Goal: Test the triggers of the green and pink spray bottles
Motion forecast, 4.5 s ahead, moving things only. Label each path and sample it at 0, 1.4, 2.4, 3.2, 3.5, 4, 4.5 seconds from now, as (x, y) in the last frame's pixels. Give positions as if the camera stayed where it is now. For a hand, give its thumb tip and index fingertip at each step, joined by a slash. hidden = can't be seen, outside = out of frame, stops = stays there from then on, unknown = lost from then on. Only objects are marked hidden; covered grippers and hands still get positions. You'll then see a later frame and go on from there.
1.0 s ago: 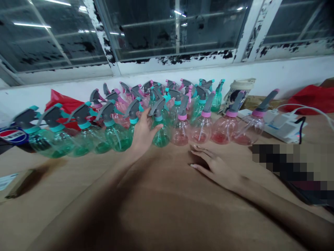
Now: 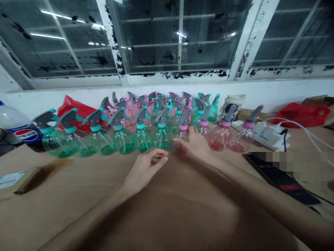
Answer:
pink spray bottle: (182, 136) (172, 165) (172, 162) stops
left hand: (167, 158)/(169, 156) (178, 156)/(187, 150) (178, 155)/(183, 152) (180, 156)/(191, 145) (177, 157)/(186, 149) (177, 155)/(181, 155) (177, 156)/(188, 144)
right hand: (176, 138)/(187, 129) (193, 174)/(188, 160) (194, 175)/(189, 160) stops

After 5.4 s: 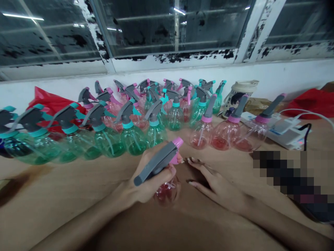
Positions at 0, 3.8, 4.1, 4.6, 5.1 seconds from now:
pink spray bottle: (164, 181) (165, 179) (165, 181) (173, 180) (180, 144)
left hand: (172, 169)/(176, 165) (172, 164)/(171, 166) (174, 163)/(180, 154) (186, 158)/(180, 151) (160, 173)/(162, 167)

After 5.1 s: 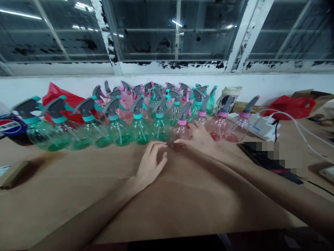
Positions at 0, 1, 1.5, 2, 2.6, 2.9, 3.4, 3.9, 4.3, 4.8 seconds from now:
pink spray bottle: (181, 131) (181, 119) stops
pink spray bottle: (200, 121) (200, 121) (200, 121) (199, 119) (205, 128) (199, 147) (180, 158) (174, 152) (174, 148) (174, 148)
left hand: (165, 154)/(167, 149) (163, 156)/(168, 158) (162, 155)/(166, 155) (162, 154)/(165, 154) (164, 153)/(166, 154) (189, 154)/(187, 134) (182, 147)/(190, 138) (177, 139)/(180, 134) (177, 140)/(183, 135) unknown
right hand: (176, 141)/(186, 128) (180, 131)/(187, 117) (201, 118)/(205, 116) (194, 118)/(201, 116) (200, 129)/(205, 125) (191, 155)/(201, 139) (168, 189)/(173, 151) (189, 161)/(186, 150) (190, 158)/(185, 150) (190, 158)/(185, 150)

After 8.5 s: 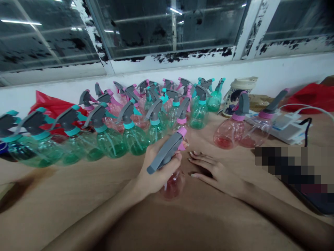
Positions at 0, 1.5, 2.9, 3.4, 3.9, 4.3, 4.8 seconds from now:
pink spray bottle: (170, 175) (171, 175) hidden (171, 171) (173, 172) (202, 164) (206, 135)

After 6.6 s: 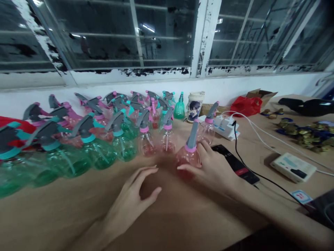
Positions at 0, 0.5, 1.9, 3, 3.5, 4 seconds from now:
pink spray bottle: (189, 158) (136, 203) (132, 183) (132, 185) stops
left hand: (157, 187)/(158, 172) (140, 186)/(143, 169) (138, 165)/(142, 161) (136, 168)/(141, 167) (136, 167)/(141, 167) (138, 166)/(146, 158)
right hand: (182, 167)/(190, 148) outside/(137, 189) (155, 202)/(149, 177) (155, 200)/(150, 178) stops

